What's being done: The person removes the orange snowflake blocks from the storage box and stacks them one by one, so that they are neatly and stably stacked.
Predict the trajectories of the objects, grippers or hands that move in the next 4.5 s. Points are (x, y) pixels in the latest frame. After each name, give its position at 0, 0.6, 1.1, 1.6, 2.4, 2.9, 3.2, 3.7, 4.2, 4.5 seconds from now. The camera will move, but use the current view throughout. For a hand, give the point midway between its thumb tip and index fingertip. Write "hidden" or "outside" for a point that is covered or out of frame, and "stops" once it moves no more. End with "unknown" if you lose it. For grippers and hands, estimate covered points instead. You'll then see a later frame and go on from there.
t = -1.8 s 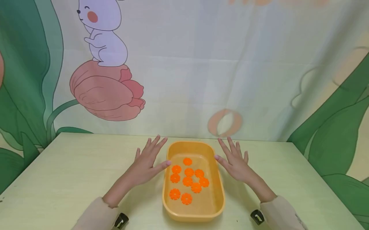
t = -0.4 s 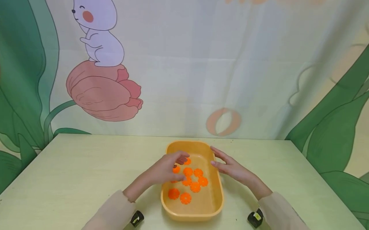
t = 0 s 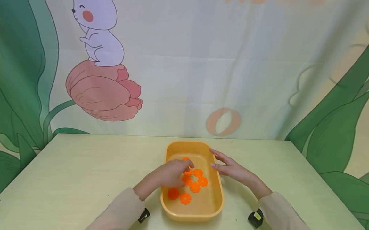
orange snowflake block: (187, 181) (186, 181) (187, 181) (186, 181) (188, 176) (181, 165) (174, 160) (163, 151) (157, 149) (156, 151)
left hand: (188, 171) (186, 174) (186, 175) (185, 175) (188, 170) (183, 162) (177, 157) (166, 149) (160, 146) (159, 147)

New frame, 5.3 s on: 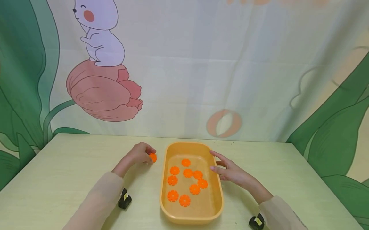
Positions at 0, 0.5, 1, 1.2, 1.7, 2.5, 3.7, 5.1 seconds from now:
left hand: (157, 154) (155, 155) (155, 156) (154, 155) (152, 155) (161, 166) (189, 186) (185, 193)

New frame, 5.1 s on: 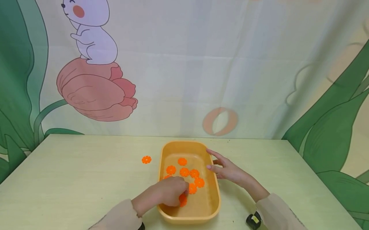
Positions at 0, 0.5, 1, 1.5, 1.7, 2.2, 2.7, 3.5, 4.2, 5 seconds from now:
orange snowflake block: (182, 201) (183, 201) (183, 202) (184, 204) (184, 203) (184, 195) (179, 183) (161, 165) (149, 156) (148, 155)
left hand: (182, 193) (183, 193) (183, 196) (185, 198) (186, 197) (186, 193) (182, 180) (167, 163) (156, 153) (154, 152)

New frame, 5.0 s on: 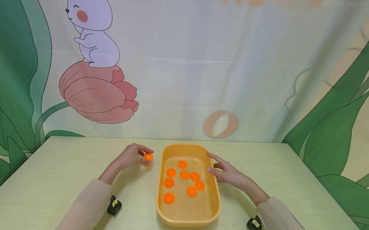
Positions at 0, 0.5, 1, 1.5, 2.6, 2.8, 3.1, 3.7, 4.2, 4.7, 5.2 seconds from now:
left hand: (155, 154) (153, 155) (153, 158) (152, 158) (174, 164) (180, 167) (187, 171) (195, 180) (193, 184) (192, 186) (191, 186)

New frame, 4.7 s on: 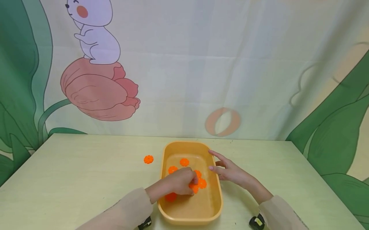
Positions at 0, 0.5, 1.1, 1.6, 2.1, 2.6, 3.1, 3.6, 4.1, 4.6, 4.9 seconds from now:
orange snowflake block: (194, 189) (194, 189) (194, 188) (192, 191) (192, 187) (180, 169) (163, 158) (151, 154) stops
left hand: (194, 184) (193, 184) (194, 184) (192, 187) (192, 183) (184, 166) (168, 155) (156, 152) stops

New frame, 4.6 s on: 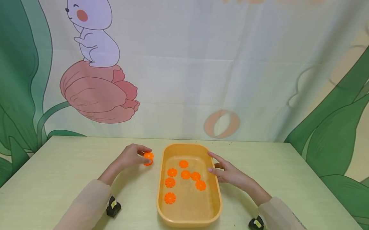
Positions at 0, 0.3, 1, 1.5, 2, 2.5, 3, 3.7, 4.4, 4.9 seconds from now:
orange snowflake block: (201, 185) (201, 185) (201, 185) (201, 185) (201, 185) (201, 185) (201, 185) (201, 185) (200, 187) (199, 193)
left hand: (154, 153) (154, 155) (152, 157) (153, 158) (155, 157) (168, 160) (186, 167) (200, 174) (200, 182) (199, 187)

